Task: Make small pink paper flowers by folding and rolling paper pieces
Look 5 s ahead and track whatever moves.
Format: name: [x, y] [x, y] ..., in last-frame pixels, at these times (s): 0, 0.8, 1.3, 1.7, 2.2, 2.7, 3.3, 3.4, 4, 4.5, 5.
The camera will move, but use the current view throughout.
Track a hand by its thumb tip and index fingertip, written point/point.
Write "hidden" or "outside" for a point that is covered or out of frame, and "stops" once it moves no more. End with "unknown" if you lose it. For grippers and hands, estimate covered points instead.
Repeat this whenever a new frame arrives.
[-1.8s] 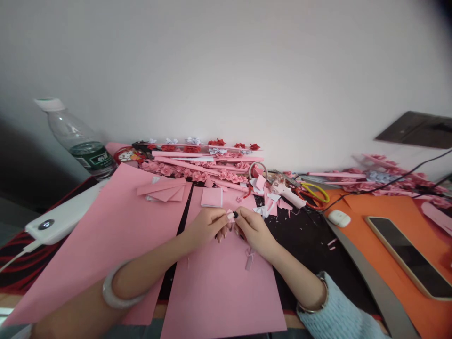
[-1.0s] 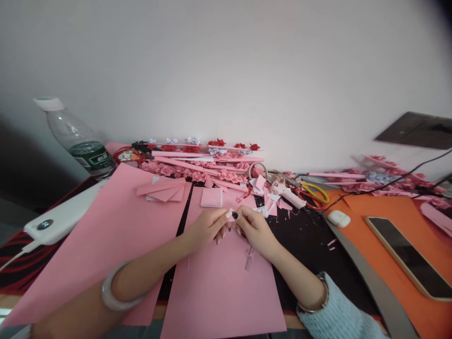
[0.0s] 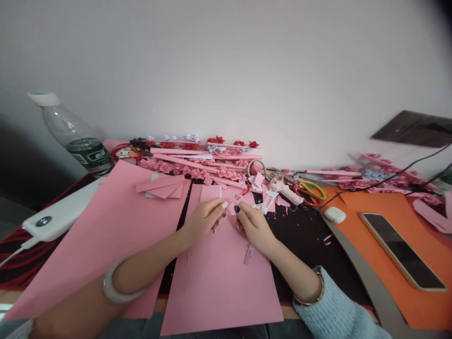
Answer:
left hand: [227, 205]/[224, 218] [227, 210]/[228, 223] [228, 213]/[224, 227] [231, 211]/[232, 220] [231, 208]/[234, 214] [229, 205]/[233, 208] [232, 213]/[231, 223] [234, 216]/[232, 225] [231, 212]/[230, 219] [223, 202]/[227, 199] [224, 209]/[231, 202]
right hand: [237, 209]/[240, 223] [238, 212]/[233, 205] [239, 216]/[231, 208] [241, 209]/[232, 205] [240, 212]/[230, 208] [241, 214]/[227, 205] [237, 210]/[238, 214] [235, 212]/[240, 221] [238, 208]/[244, 221] [238, 214]/[237, 220] [238, 214]/[237, 221]

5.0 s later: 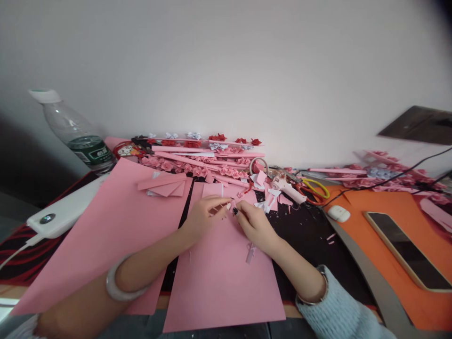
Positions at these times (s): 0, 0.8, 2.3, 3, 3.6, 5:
left hand: [226, 208]/[233, 201] [225, 210]/[230, 206] [230, 202]/[229, 224] [232, 206]/[228, 224] [229, 203]/[228, 222] [231, 204]/[233, 208]
right hand: [240, 213]/[239, 219] [239, 215]/[239, 222] [239, 213]/[239, 221] [238, 212]/[237, 221] [238, 212]/[237, 221] [243, 208]/[239, 204]

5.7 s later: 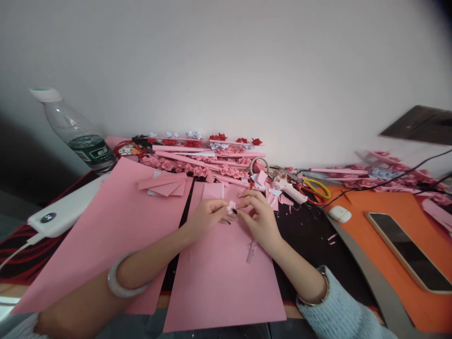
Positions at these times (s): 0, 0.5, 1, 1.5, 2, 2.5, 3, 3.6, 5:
left hand: [234, 207]/[236, 212] [234, 208]/[238, 211] [235, 210]/[238, 216] [235, 211]/[238, 217] [238, 214]/[239, 219] [236, 212]/[236, 217] [236, 213]/[236, 217] [234, 216]/[236, 222] [233, 208]/[235, 214]
right hand: [240, 209]/[238, 210] [240, 207]/[241, 210] [239, 206]/[243, 210] [241, 206]/[244, 211] [242, 208]/[244, 213] [244, 201]/[245, 208] [240, 208]/[243, 218] [244, 205]/[245, 207] [240, 210]/[242, 214]

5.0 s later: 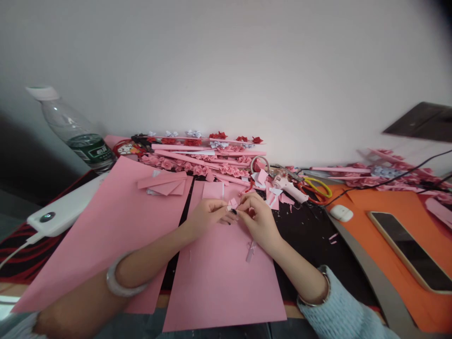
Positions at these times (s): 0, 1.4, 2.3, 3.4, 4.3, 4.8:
right hand: [240, 210]/[242, 213] [240, 210]/[238, 212] [239, 207]/[241, 213] [242, 206]/[243, 214] [246, 203]/[243, 205] [244, 205]/[236, 206]

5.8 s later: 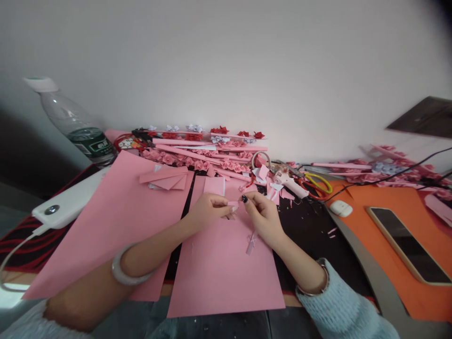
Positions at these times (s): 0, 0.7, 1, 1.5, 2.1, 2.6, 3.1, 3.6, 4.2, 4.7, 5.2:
small folded pink paper piece: [233, 205] [234, 206] [234, 207] [235, 209] [236, 213] [237, 208] [237, 208] [239, 210] [237, 214] [237, 214] [235, 202]
right hand: [245, 200]/[240, 202] [243, 201]/[238, 204] [244, 201]/[237, 205] [239, 204]/[236, 207] [236, 207]/[239, 213] [248, 195]/[241, 209] [254, 194]/[238, 207] [246, 196]/[245, 201] [235, 206]/[245, 219] [237, 207]/[246, 219] [242, 200]/[243, 207]

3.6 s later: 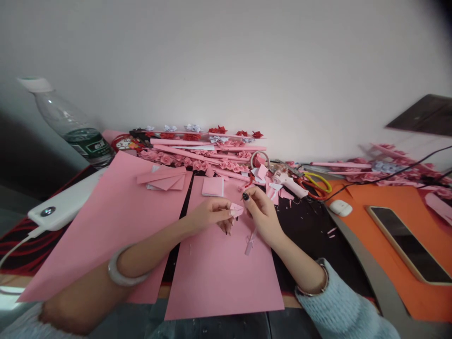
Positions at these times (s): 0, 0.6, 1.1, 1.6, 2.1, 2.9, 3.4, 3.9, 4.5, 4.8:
small folded pink paper piece: [237, 210] [235, 214] [235, 214] [233, 202] [230, 202] [231, 204] [231, 207] stops
left hand: [239, 213]/[234, 220] [236, 217]/[232, 221] [236, 216]/[231, 221] [233, 205]/[232, 209] [231, 200]/[234, 195] [233, 203]/[234, 200] [233, 205]/[235, 199] [233, 207]/[235, 201] stops
right hand: [244, 196]/[243, 202] [233, 206]/[243, 220] [234, 208]/[244, 219] [240, 200]/[241, 207] [243, 204]/[232, 200] [237, 204]/[235, 206] [238, 203]/[239, 207] [238, 201]/[243, 206] stops

